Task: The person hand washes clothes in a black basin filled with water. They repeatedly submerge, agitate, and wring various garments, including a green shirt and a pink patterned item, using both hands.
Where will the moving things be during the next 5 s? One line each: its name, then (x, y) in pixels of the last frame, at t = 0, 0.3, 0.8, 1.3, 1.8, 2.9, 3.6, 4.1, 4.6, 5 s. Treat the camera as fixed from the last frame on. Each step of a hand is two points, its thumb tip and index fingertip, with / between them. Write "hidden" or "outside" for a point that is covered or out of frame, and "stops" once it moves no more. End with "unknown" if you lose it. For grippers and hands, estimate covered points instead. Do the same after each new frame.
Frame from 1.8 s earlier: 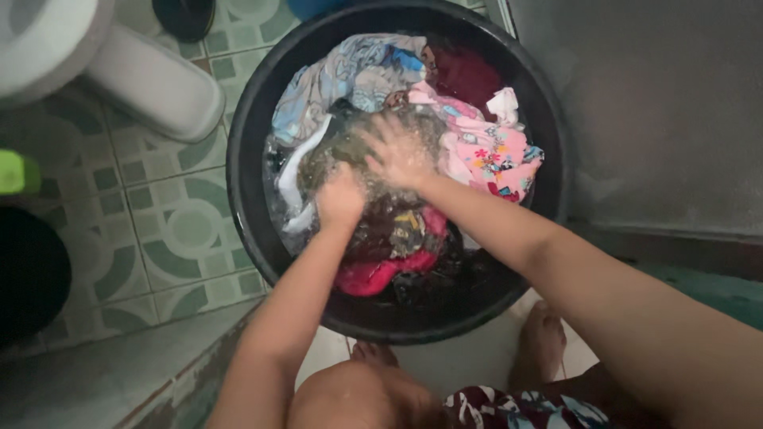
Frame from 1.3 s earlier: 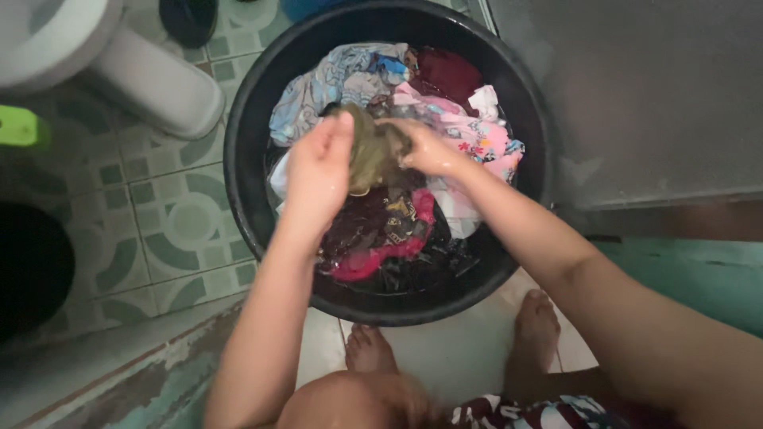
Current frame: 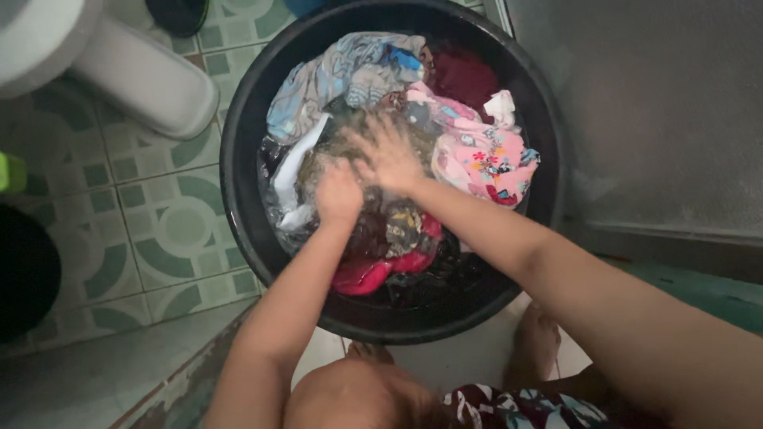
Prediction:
olive green camouflage garment: (361, 153) (354, 151) (338, 144) (364, 168) (370, 153) (342, 200) (353, 147) (353, 162) (355, 136) (367, 174)
left hand: (350, 171)/(341, 165) (354, 160)/(338, 145) (260, 133)/(290, 107) (342, 164)/(332, 161) (349, 166)/(332, 146) (350, 176)/(366, 165) (358, 161)/(323, 155) (349, 154)/(361, 150) (273, 145)/(302, 121) (338, 171)/(347, 174)
right hand: (356, 165)/(345, 129) (361, 169)/(345, 117) (407, 134)/(389, 105) (369, 141)/(372, 113) (358, 159)/(345, 124) (337, 209)/(340, 192) (369, 171)/(355, 138) (381, 180)/(363, 120) (393, 158)/(378, 132) (358, 143)/(367, 119)

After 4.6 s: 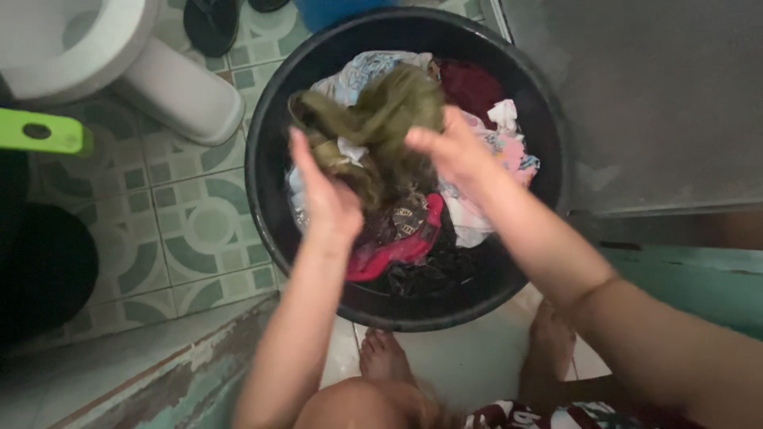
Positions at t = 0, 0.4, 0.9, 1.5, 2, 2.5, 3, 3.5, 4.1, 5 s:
olive green camouflage garment: (372, 129) (382, 171) (370, 163) (373, 152) (355, 183) (366, 166) (376, 141) (378, 169) (358, 199) (381, 181)
left hand: (299, 135)/(324, 116) (355, 168)/(364, 173) (366, 178)/(356, 180) (350, 125)/(364, 123) (354, 168)/(375, 162) (365, 203)/(342, 195) (361, 182)/(352, 177) (345, 146)/(348, 156) (354, 167)/(364, 158) (355, 181)/(354, 182)
right hand: (406, 148)/(393, 127) (374, 140)/(383, 119) (377, 163)/(369, 132) (403, 167)/(395, 123) (357, 204)/(363, 186) (386, 212)/(357, 172) (368, 185)/(352, 153) (392, 180)/(383, 135) (361, 194)/(357, 172) (372, 178)/(363, 145)

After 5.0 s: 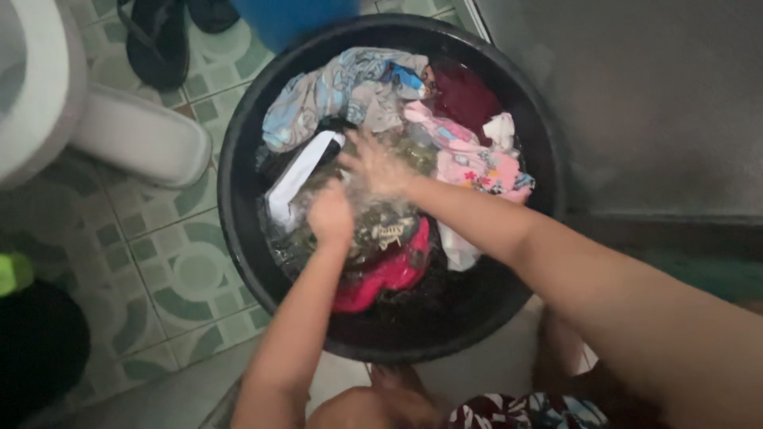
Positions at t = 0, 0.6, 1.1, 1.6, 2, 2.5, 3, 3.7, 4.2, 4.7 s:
olive green camouflage garment: (364, 191) (317, 191) (348, 219) (354, 188) (340, 198) (357, 194) (338, 183) (358, 177) (335, 170) (370, 207)
left hand: (337, 194)/(336, 195) (239, 190)/(237, 161) (326, 204)/(347, 194) (355, 216)/(342, 218) (344, 188)/(330, 198) (308, 189)/(329, 167) (280, 227)/(255, 190) (346, 196)/(323, 177) (257, 240)/(224, 181) (193, 274)/(224, 218)
right hand: (354, 190)/(339, 157) (382, 164)/(367, 130) (352, 197)/(347, 169) (358, 213)/(341, 177) (349, 193)/(336, 158) (329, 160)/(305, 124) (393, 102)/(419, 65) (378, 171)/(373, 162) (445, 69)/(437, 52) (510, 85)/(490, 38)

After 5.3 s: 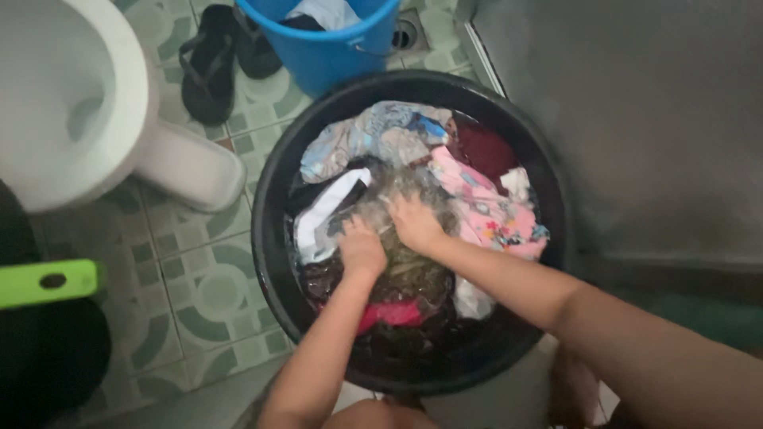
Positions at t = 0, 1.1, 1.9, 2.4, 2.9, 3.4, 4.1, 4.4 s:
olive green camouflage garment: (399, 232) (349, 269) (387, 215) (374, 215) (362, 304) (368, 224) (381, 236) (390, 256)
right hand: (400, 220)/(386, 199) (551, 72)/(557, 32) (387, 223)/(382, 195) (411, 181)/(391, 162) (560, 133)/(573, 102) (394, 221)/(379, 192) (397, 221)/(379, 195) (456, 200)/(407, 160)

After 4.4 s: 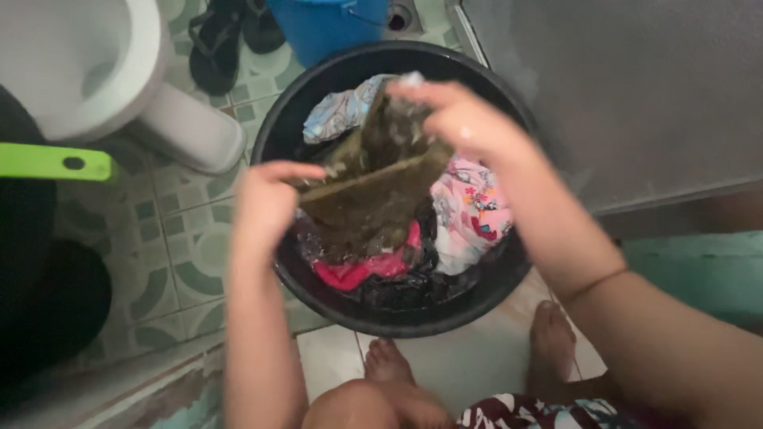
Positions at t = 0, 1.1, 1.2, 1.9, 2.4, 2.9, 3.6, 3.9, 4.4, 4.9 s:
olive green camouflage garment: (372, 185) (382, 183) (386, 185) (361, 149) (368, 163) (378, 173) (376, 193) (354, 111) (370, 187) (389, 179)
left hand: (291, 200)/(321, 179) (375, 198)/(357, 183) (371, 189)/(363, 178) (298, 174)/(305, 126) (313, 172)/(340, 138) (373, 195)/(354, 167) (342, 173)/(360, 167) (195, 182)/(202, 74) (352, 192)/(345, 177) (371, 181)/(359, 163)
right hand: (434, 136)/(390, 96) (374, 194)/(375, 166) (378, 172)/(382, 153) (420, 115)/(392, 63) (411, 124)/(376, 87) (375, 187)/(378, 173) (405, 170)/(377, 147) unknown

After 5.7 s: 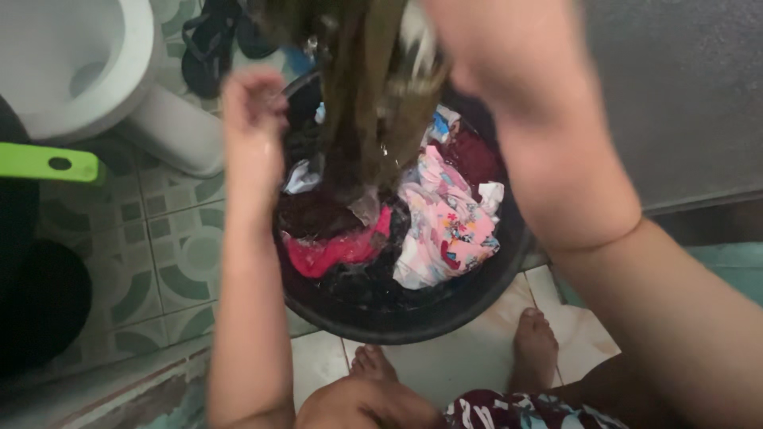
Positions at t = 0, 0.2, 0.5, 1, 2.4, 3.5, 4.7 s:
olive green camouflage garment: (380, 123) (379, 86) (363, 190) (370, 200) (359, 206) (374, 209) (373, 210)
left hand: (278, 112)/(272, 65) (348, 145)/(341, 126) (345, 183)/(325, 169) (370, 184)/(350, 164) (380, 222)/(363, 212) (334, 197)/(352, 191) (341, 204)/(359, 193)

